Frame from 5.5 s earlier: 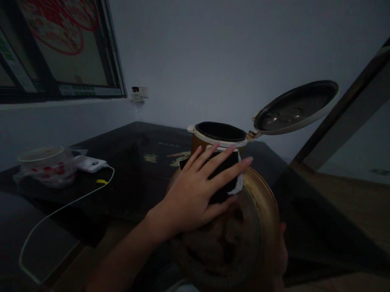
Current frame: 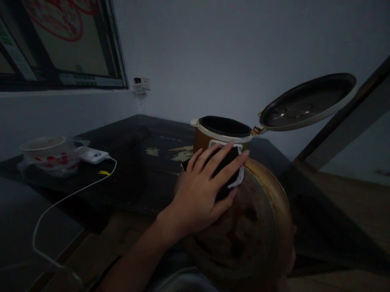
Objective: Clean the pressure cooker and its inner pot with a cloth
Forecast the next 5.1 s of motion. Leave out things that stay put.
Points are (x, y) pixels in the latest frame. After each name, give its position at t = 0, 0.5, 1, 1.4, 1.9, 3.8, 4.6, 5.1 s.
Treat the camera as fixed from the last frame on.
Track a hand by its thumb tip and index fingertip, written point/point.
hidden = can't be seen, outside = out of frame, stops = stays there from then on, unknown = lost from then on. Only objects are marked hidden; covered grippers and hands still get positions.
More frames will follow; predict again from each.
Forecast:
golden inner pot: hidden (236, 210) (241, 201) (241, 201) hidden hidden (245, 204) (242, 215)
black cloth with white edge: (217, 173) (201, 165) (202, 192) (205, 190) (211, 194) (239, 239) (194, 162) (234, 169)
left hand: (235, 189)/(246, 155) (216, 176)/(220, 149) (215, 208)/(217, 175) (220, 205)/(224, 172) (227, 213)/(234, 179) (242, 288)/(271, 262) (192, 162)/(198, 151) (249, 198)/(263, 164)

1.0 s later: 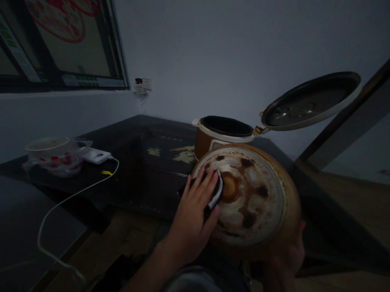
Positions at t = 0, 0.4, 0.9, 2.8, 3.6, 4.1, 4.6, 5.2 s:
golden inner pot: (244, 201) (244, 201) hidden hidden (249, 204) (246, 215) (247, 198) (316, 187)
black cloth with white edge: (206, 192) (209, 189) (215, 194) (244, 239) (197, 162) (239, 169) (198, 227) (209, 217)
left hand: (219, 208)/(221, 175) (224, 205)/(227, 172) (232, 213)/(238, 179) (248, 289)/(278, 262) (195, 162)/(201, 151) (254, 198)/(268, 164) (186, 211)/(200, 201) (206, 209)/(209, 206)

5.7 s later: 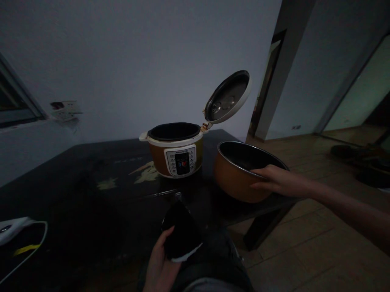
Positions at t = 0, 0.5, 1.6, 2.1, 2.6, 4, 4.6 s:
black cloth with white edge: (182, 232) (181, 232) (182, 234) (183, 234) (183, 235) hidden (168, 204)
right hand: (248, 186)/(254, 188) (248, 189)/(247, 187) (251, 193)/(248, 189) (251, 194)/(249, 191) (251, 195)/(249, 193) (191, 207)/(189, 211) (190, 188)/(182, 190)

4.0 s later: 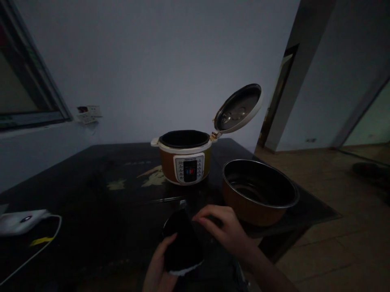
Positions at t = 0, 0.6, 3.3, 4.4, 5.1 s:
black cloth with white edge: hidden (175, 212) (196, 135) (178, 150) (186, 148)
right hand: (200, 218)/(197, 222) (199, 197)/(190, 199) (195, 133)/(192, 135) (170, 152)/(173, 161) (185, 156)/(188, 158)

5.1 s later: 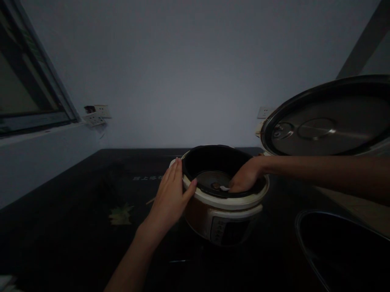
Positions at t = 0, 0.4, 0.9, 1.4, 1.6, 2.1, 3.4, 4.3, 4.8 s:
black cloth with white edge: (225, 190) (205, 179) (211, 181) (219, 184) (220, 185) (208, 185) hidden (193, 171) (203, 176)
right hand: (228, 210)/(230, 209) (186, 168)/(187, 184) (209, 156)/(197, 182) (208, 189)/(207, 194) (210, 199)/(209, 203) (195, 198)/(200, 203) unknown

